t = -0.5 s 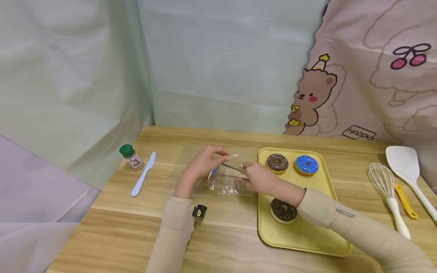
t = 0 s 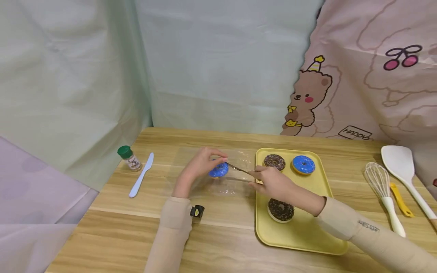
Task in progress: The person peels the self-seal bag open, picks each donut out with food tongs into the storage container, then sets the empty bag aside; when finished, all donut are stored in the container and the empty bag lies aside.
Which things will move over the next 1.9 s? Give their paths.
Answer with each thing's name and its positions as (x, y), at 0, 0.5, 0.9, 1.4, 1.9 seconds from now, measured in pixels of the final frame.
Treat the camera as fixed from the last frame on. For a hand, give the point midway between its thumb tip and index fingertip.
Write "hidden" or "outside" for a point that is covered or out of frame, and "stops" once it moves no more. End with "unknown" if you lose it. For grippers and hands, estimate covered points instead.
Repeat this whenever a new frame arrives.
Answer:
metal food tongs: (246, 176) (271, 178) (299, 185) (326, 197) (348, 211)
blue frosted donut: (218, 169) (241, 168) (268, 171) (294, 182) (311, 192)
right hand: (242, 179) (270, 183) (300, 193) (331, 208) (350, 220)

